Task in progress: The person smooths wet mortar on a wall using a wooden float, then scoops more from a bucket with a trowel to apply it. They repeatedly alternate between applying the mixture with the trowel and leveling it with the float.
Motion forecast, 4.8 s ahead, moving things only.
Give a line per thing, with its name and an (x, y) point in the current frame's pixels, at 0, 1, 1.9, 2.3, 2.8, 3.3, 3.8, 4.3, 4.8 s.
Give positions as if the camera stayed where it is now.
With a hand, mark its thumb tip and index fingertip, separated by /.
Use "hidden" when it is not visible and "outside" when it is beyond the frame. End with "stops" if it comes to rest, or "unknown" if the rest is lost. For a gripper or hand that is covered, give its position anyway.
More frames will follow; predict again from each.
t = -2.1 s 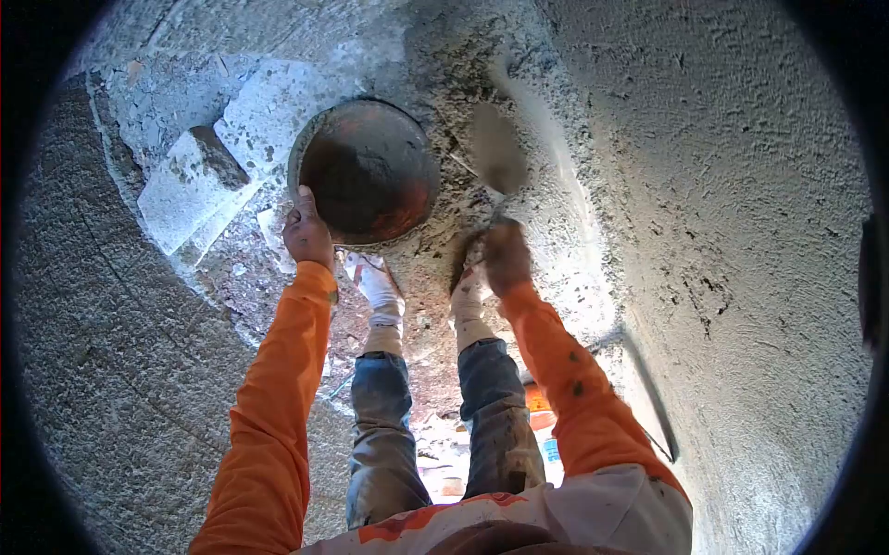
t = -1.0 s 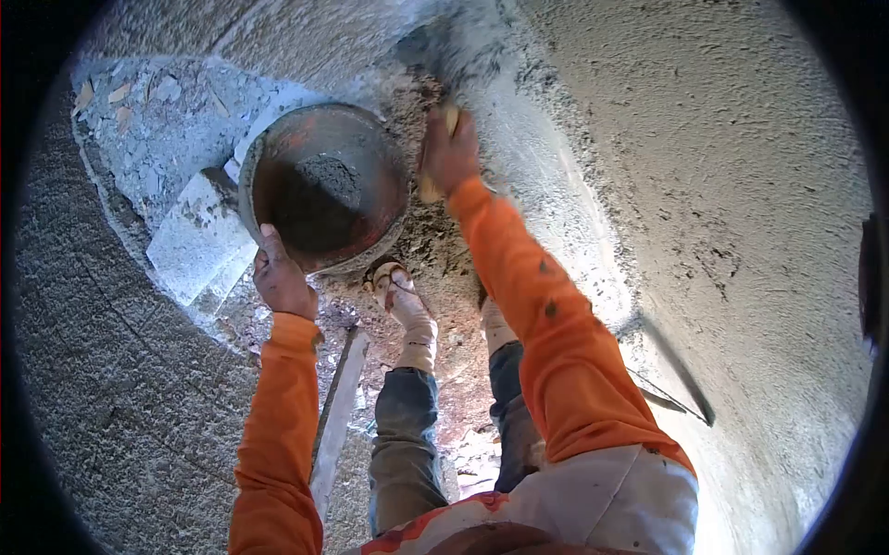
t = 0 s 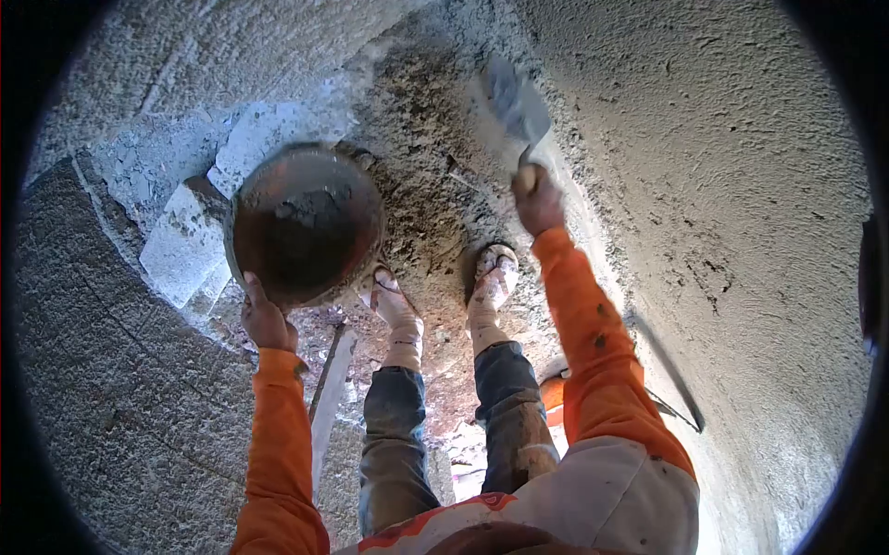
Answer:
mortar-stained bucket: (306, 225) (298, 209) (303, 204) (321, 212) (318, 217) (318, 216) (320, 206) (323, 212) (327, 223)
metal trowel with wooden handle: (522, 125) (494, 111) (400, 185) (534, 104) (503, 91) (523, 113) (457, 121) (387, 190) (416, 179)
left hand: (247, 273)/(266, 273) (235, 252)/(254, 252) (246, 239)/(267, 251) (267, 250)/(285, 260) (265, 255)/(274, 258) (264, 257)/(279, 263) (275, 240)/(287, 243) (282, 236)/(290, 242) (292, 253)/(294, 255)
right hand: (516, 172)/(529, 160) (523, 160)/(530, 142) (449, 229)/(444, 213) (532, 147)/(545, 139) (523, 143)/(531, 127) (543, 184)/(552, 166) (449, 137)/(448, 142) (418, 260)/(425, 247) (434, 264)/(445, 242)

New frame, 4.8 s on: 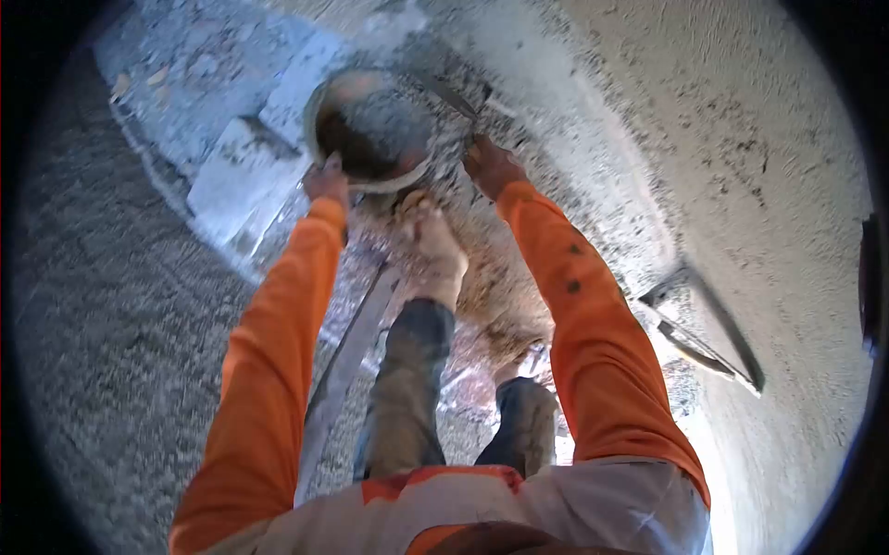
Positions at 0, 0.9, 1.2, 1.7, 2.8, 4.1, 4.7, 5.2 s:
mortar-stained bucket: (369, 129) (598, 337) (600, 339) (590, 335) (592, 345) (573, 343) (571, 330) (565, 344)
metal trowel with wooden handle: (456, 105) (581, 324) (581, 315) (581, 315) (581, 315) (563, 311) (560, 327) (562, 307)
left hand: (334, 154)/(336, 161) (585, 340)/(578, 327) (595, 337)/(590, 330) (586, 314)/(574, 312) (596, 323)/(585, 321) (581, 325)/(577, 318) (574, 311)/(564, 301) (570, 326)/(556, 319)
right hand: (471, 156)/(481, 140) (611, 387)/(605, 379) (621, 377)/(616, 377) (606, 363)/(606, 362) (629, 408)/(630, 406) (574, 360)/(584, 351) (555, 377)/(557, 365) (555, 356)/(560, 344)

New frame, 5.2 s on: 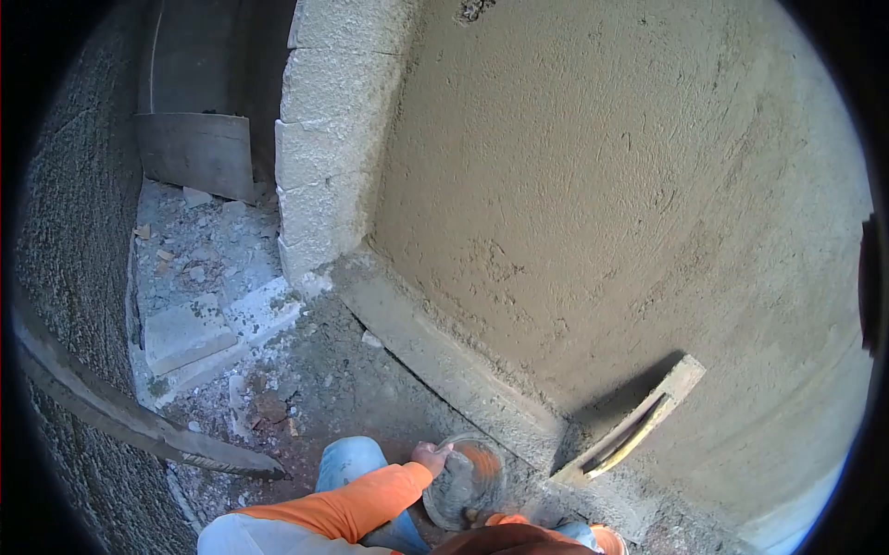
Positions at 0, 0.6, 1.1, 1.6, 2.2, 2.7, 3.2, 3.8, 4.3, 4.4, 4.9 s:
mortar-stained bucket: (464, 481) (462, 478) (462, 476) (467, 475) (466, 476) (464, 477) (462, 477) (463, 478) (449, 464) (443, 457) (415, 436)
metal trowel with wooden handle: (464, 499) (458, 507) (465, 507) (489, 474) (462, 506) (458, 508) (465, 505) (468, 491) (468, 484) (472, 474) (470, 413)
left hand: (453, 445)/(441, 458) (447, 440)/(436, 452) (443, 443)/(431, 454) (450, 444)/(434, 459) (449, 442)/(429, 457) (446, 442)/(428, 456) (444, 441)/(426, 457) (440, 447)/(430, 456) (425, 450)/(422, 450) (417, 447)/(414, 447) (385, 424)/(376, 429)
right hand: (471, 525)/(475, 518) (466, 522)/(473, 516) (476, 521)/(480, 518) (500, 496)/(504, 491) (475, 515)/(475, 514) (473, 522)/(471, 518) (479, 514)/(482, 518) (498, 500)/(507, 494) (482, 509)/(494, 503) (483, 498)/(497, 495) (496, 435)/(508, 431)

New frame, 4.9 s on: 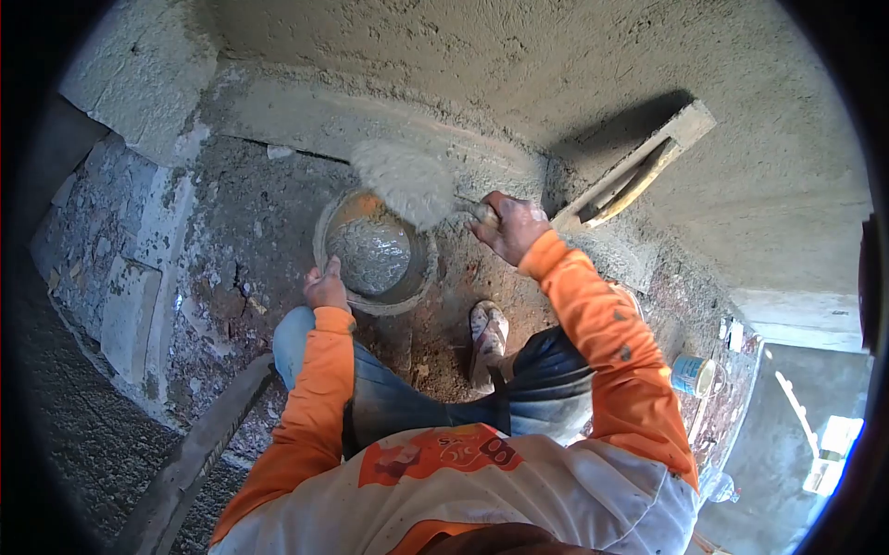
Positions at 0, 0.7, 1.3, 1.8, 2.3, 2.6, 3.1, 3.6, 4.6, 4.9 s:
mortar-stained bucket: (374, 250) (388, 236) (385, 237) (395, 232) (392, 226) (376, 237) (373, 237) (369, 217) (345, 225) (345, 222)
metal trowel with wooden handle: (428, 191) (457, 202) (440, 222) (546, 65) (414, 233) (408, 226) (438, 28) (400, 236) (368, 234) (463, 70)
left hand: (333, 256)/(327, 267) (339, 229)/(346, 252) (325, 229)/(337, 245) (339, 222)/(350, 247) (330, 222)/(340, 242) (307, 247)/(309, 268) (323, 243)/(318, 262) (328, 222)/(329, 228) (290, 234)/(305, 252) (288, 229)/(305, 252)
right hand: (476, 227)/(490, 214) (501, 207)/(503, 200) (494, 235)/(498, 220) (579, 112)/(580, 103) (454, 233)/(449, 222) (456, 217)/(451, 200) (468, 69)/(476, 64) (441, 226)/(437, 218) (415, 229)/(407, 224) (510, 95)/(502, 94)

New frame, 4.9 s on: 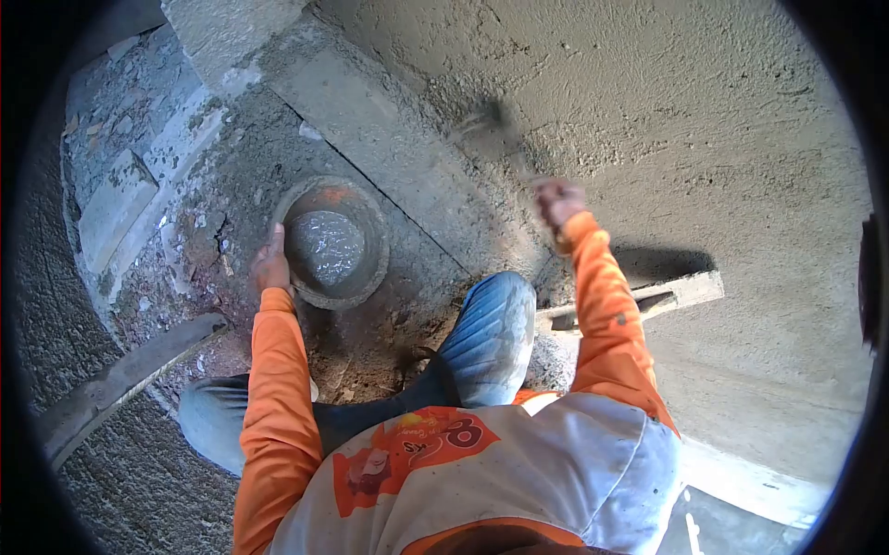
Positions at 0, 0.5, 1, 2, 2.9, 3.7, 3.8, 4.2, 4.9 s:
mortar-stained bucket: (331, 243) (338, 241) (313, 248) (337, 237) (319, 239) (311, 244) (315, 242) (323, 238) (285, 216)
metal trowel with wooden handle: (507, 150) (358, 220) (353, 230) (366, 221) (501, 154) (379, 197) (447, 102) (344, 236) (299, 203)
left hand: (277, 227)/(284, 253) (291, 223)/(290, 240) (250, 246)/(259, 261) (284, 224)/(290, 244) (260, 236)/(268, 258) (240, 244)/(260, 261) (245, 241)/(259, 259) (263, 226)/(266, 248) (244, 238)/(251, 238)
right hand: (538, 195)/(531, 191) (385, 236)/(379, 228) (378, 250)/(386, 232) (399, 235)/(395, 228) (505, 172)/(504, 168) (412, 193)/(408, 201) (471, 141)/(465, 140) (378, 235)/(380, 225) (611, 310)/(618, 313)

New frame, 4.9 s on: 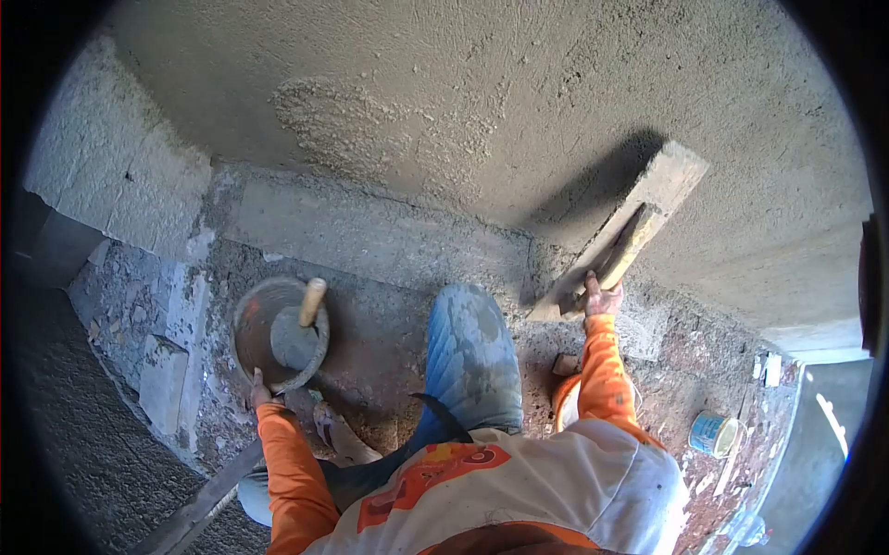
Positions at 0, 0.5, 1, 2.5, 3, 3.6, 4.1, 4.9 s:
long wooden float: (622, 236) (627, 54) (448, 131) (424, 132) (302, 122) (280, 46) (392, 140) (458, 191)
left hand: (258, 365)/(265, 362) (244, 368)/(246, 375) (338, 349)/(324, 336) (333, 371)/(321, 352) (352, 370)/(340, 353) (353, 374)/(343, 357) (340, 378)/(330, 358) (352, 386)/(340, 367)
right hand: (589, 268)/(604, 264) (633, 23)/(641, 33) (465, 165)/(490, 149) (461, 159)/(481, 132) (329, 128)/(342, 102) (274, 57)/(303, 30) (443, 147)/(443, 114) (485, 209)/(489, 185)

